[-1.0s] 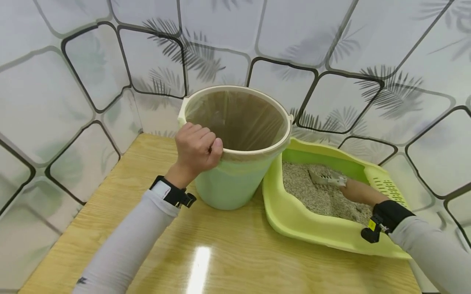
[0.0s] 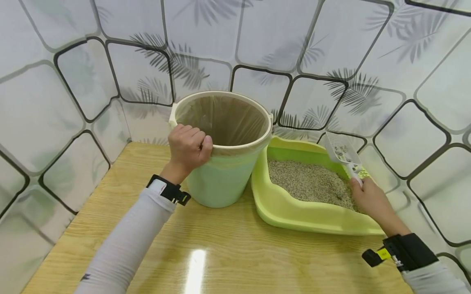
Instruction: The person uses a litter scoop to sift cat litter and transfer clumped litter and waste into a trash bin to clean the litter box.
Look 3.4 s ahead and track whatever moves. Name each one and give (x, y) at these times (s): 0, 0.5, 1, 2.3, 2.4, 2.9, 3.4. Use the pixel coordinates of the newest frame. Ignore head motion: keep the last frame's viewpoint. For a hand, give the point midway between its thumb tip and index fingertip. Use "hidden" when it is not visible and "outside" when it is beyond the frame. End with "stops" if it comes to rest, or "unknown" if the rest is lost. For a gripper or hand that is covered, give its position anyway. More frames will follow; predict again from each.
white slotted litter scoop: (346, 155) (339, 152) (323, 151) (271, 93) (260, 93) (251, 97) hidden
right hand: (352, 184) (356, 181) (340, 175) (295, 119) (288, 118) (285, 119) unknown

